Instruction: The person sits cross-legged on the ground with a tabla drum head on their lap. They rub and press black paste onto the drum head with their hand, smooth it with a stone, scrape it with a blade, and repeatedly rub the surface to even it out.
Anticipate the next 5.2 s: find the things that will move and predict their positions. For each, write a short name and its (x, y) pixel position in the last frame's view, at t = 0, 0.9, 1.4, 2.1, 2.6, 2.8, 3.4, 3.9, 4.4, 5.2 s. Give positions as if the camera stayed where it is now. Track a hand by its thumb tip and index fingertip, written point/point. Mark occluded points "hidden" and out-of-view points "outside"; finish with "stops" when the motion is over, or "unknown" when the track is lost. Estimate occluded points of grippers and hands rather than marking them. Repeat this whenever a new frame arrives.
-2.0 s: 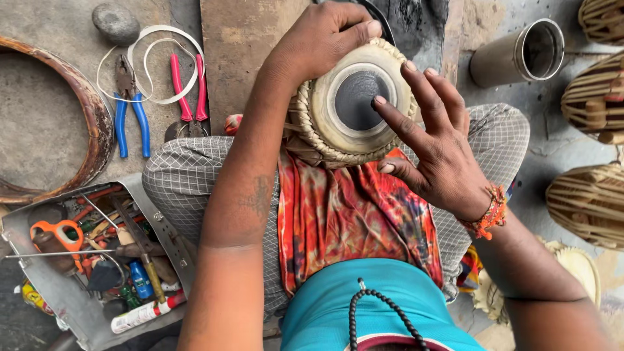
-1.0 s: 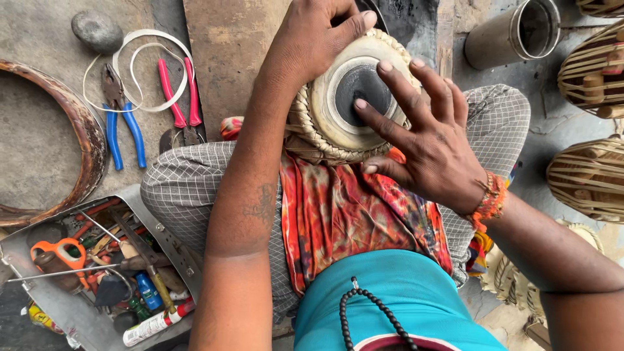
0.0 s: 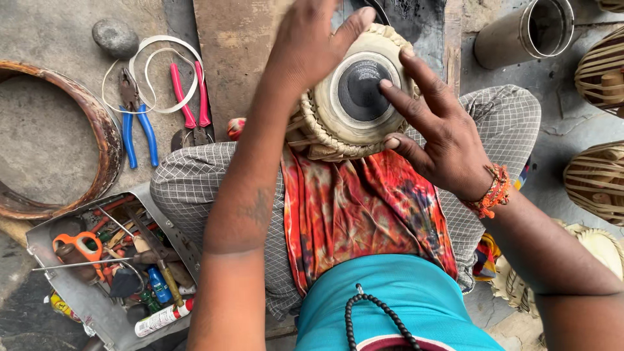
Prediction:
left hand: (366, 20)/(348, 2) (361, 17)/(363, 20) (364, 23)/(368, 20) (357, 19)/(345, 24) (366, 18)/(366, 21) (366, 21)/(363, 28) (363, 22)/(356, 34) (340, 18)/(328, 9) (363, 21)/(370, 16) (360, 20)/(350, 2)
right hand: (371, 149)/(370, 89) (378, 142)/(385, 84) (370, 157)/(367, 101) (374, 145)/(379, 87) (375, 161)/(369, 100) (376, 154)/(372, 96) (370, 153)/(366, 97) (383, 147)/(382, 88) (375, 161)/(368, 103) (380, 163)/(371, 104)

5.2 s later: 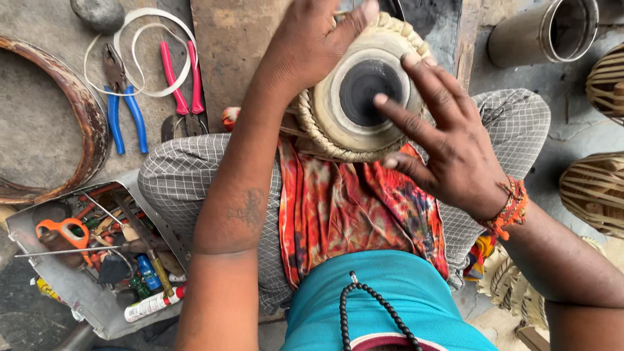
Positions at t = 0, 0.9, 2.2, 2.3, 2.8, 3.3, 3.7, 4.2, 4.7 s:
left hand: (369, 7)/outside (367, 9)/(360, 9) (371, 21)/(371, 22) (371, 19)/(369, 23) (366, 16)/(358, 24) (352, 5)/(324, 1) (365, 16)/(353, 22) (354, 12)/(338, 17) (371, 4)/(361, 7)
right hand: (378, 162)/(374, 101) (368, 158)/(370, 98) (365, 163)/(362, 104) (367, 156)/(370, 96) (364, 161)/(370, 100) (385, 148)/(393, 88) (364, 170)/(364, 109) (363, 157)/(368, 94) (366, 166)/(367, 101)

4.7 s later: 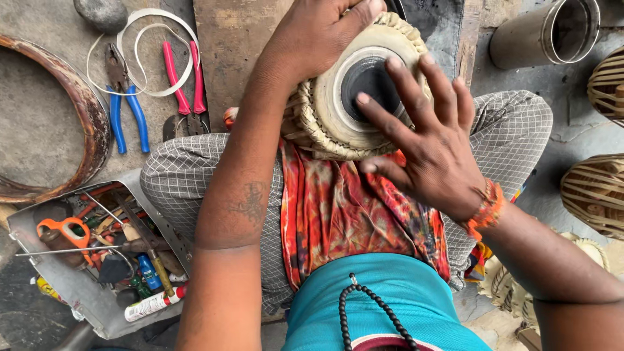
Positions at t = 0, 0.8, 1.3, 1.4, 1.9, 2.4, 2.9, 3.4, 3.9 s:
left hand: (376, 4)/(366, 7) (360, 10)/(347, 11) (374, 2)/(374, 2) (371, 4)/(372, 4) (371, 5)/(364, 5) outside outside/(321, 1) (372, 3)/(368, 1) (369, 2)/(363, 8)
right hand: (370, 164)/(371, 100) (423, 126)/(443, 64) (413, 106)/(434, 37) (391, 144)/(398, 77) (376, 159)/(375, 100) outside/(544, 13) outside/(578, 39) (434, 132)/(481, 48) (374, 148)/(377, 80)

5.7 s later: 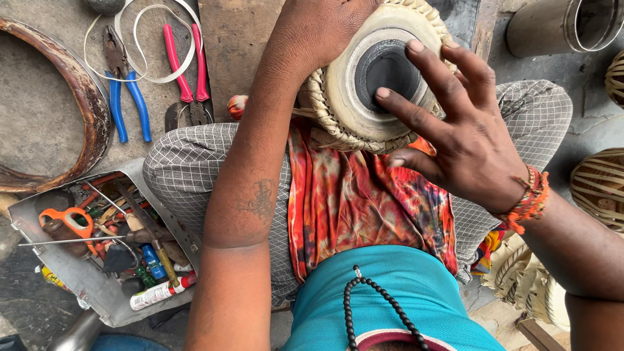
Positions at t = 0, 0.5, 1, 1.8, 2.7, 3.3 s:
right hand: (390, 154)/(385, 92) (421, 101)/(429, 58) (414, 134)/(429, 57) (406, 112)/(413, 49) (386, 162)/(386, 92) (371, 163)/(373, 96)

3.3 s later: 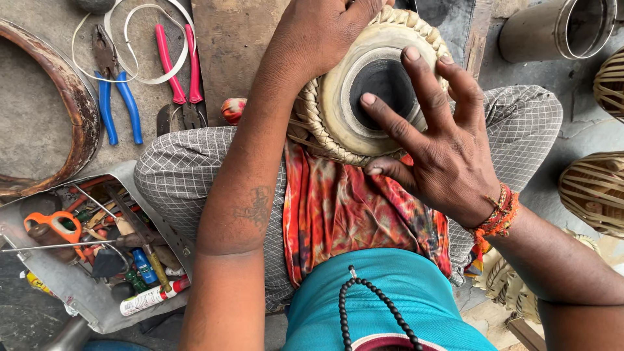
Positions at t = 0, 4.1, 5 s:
left hand: outside outside outside/(358, 2)
right hand: (368, 169)/(369, 103) (385, 159)/(386, 89) (380, 164)/(381, 92)

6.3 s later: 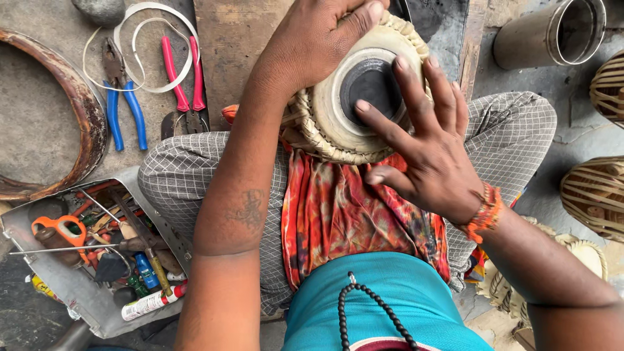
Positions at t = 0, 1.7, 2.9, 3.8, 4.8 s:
left hand: (376, 6)/(374, 1) (376, 11)/outside (374, 13)/(376, 7) (371, 8)/(369, 0) outside
right hand: (370, 173)/(368, 105) (374, 170)/(369, 101) (360, 157)/(361, 95) (361, 170)/(361, 104) (370, 157)/(370, 93)

